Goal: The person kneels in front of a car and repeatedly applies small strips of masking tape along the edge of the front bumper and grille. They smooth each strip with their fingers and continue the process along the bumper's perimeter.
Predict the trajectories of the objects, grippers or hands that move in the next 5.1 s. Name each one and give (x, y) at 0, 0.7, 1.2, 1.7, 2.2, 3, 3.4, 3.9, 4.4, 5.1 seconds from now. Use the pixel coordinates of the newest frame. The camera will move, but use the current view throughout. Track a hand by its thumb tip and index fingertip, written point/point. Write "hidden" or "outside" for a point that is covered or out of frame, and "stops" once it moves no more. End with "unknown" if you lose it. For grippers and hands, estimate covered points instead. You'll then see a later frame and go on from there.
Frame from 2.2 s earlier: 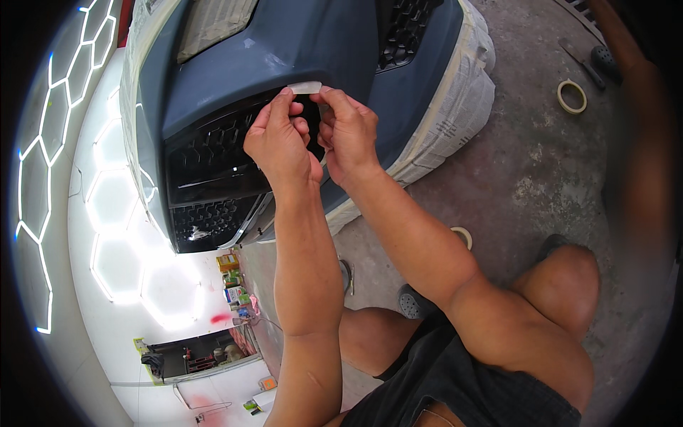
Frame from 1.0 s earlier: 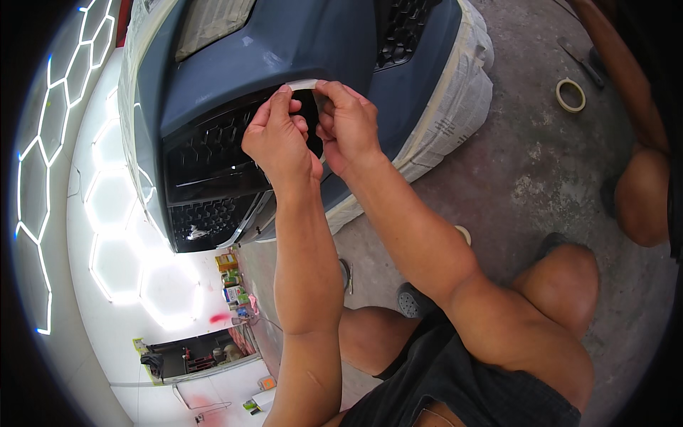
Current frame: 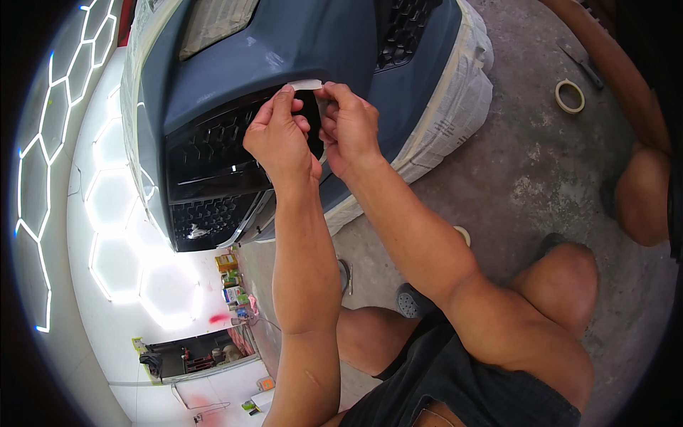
left hand: (288, 88)/(293, 89) (283, 91)/(291, 94) (282, 91)/(297, 91) (283, 89)/(301, 94) (284, 90)/(300, 96) (279, 174)/(280, 164) (288, 187)/(291, 180) (287, 195)/(290, 189) (283, 205)/(287, 200) (291, 204)/(295, 199)
right hand: (329, 84)/(320, 94) (326, 83)/(321, 89) (347, 97)/(322, 88) (341, 95)/(316, 85) (326, 99)/(300, 88) (355, 98)/(336, 83) (347, 92)/(327, 74) (330, 96)/(304, 77) (329, 96)/(302, 78) (361, 93)/(333, 74)

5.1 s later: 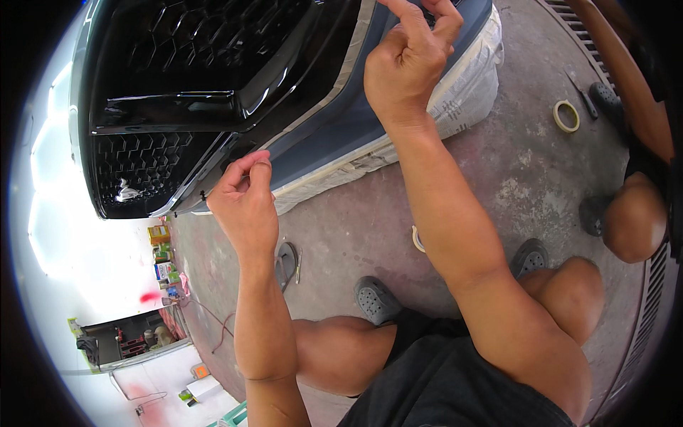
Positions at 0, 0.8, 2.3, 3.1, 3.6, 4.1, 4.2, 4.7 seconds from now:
left hand: (261, 159)/(266, 154) (266, 158)/(272, 153) (272, 157)/(279, 153) (280, 152)/(286, 150) (285, 152)/(291, 150) (287, 155)/(292, 151) (288, 156)/(292, 153) (299, 142)/(293, 133)
right hand: (407, 33)/outside (404, 30)/outside (382, 36)/(359, 6) (385, 51)/(362, 18) (375, 39)/(362, 3) (374, 43)/(366, 6) (373, 39)/(366, 2) (400, 52)/(393, 13)

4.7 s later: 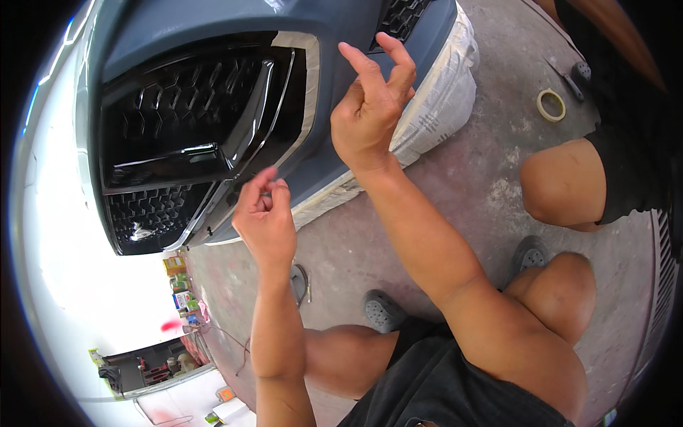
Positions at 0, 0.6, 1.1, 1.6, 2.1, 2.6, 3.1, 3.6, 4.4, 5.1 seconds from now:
slim metal utility knife: (309, 288) (309, 288) (309, 288) (309, 288) (309, 288) (309, 288) (313, 285) (317, 282) (318, 283) (322, 149)
left hand: (281, 181)/(275, 173) (307, 46)/(285, 58) (318, 86)/(323, 41) (292, 101)/(302, 52) (318, 201)/(329, 178) (315, 219)/(307, 195) (327, 245)/(324, 228) (313, 301)/(310, 300) (323, 298)/(320, 297) (333, 225)/(330, 207)
right hand: (357, 83)/(340, 51) (390, 84)/(384, 52) (403, 74)/(398, 42) (411, 72)/(410, 40) (342, 87)/(321, 56) (331, 78)/(314, 49) (418, 195)/(415, 187) (382, 232)/(372, 230) (353, 284)/(341, 279) (316, 171)/(314, 148)

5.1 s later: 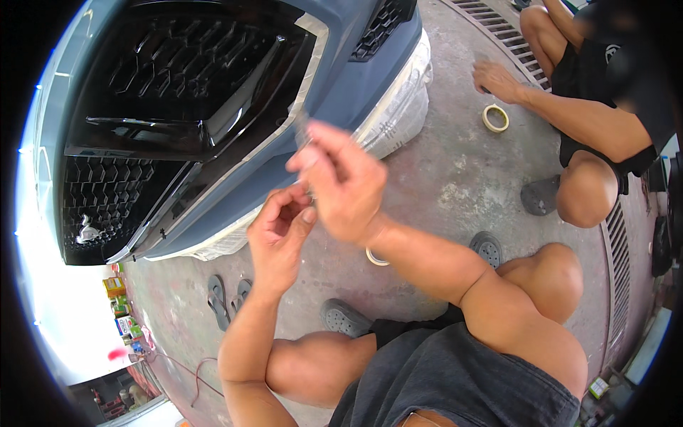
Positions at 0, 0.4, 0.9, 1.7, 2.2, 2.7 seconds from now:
slim metal utility knife: (304, 139) (340, 51) (332, 40) stops
left hand: (314, 214)/(309, 197) (331, 227)/(328, 208) (325, 227)/(324, 210) stops
right hand: (309, 153)/(306, 131) (341, 61)/(345, 49) (345, 48)/(343, 35) stops

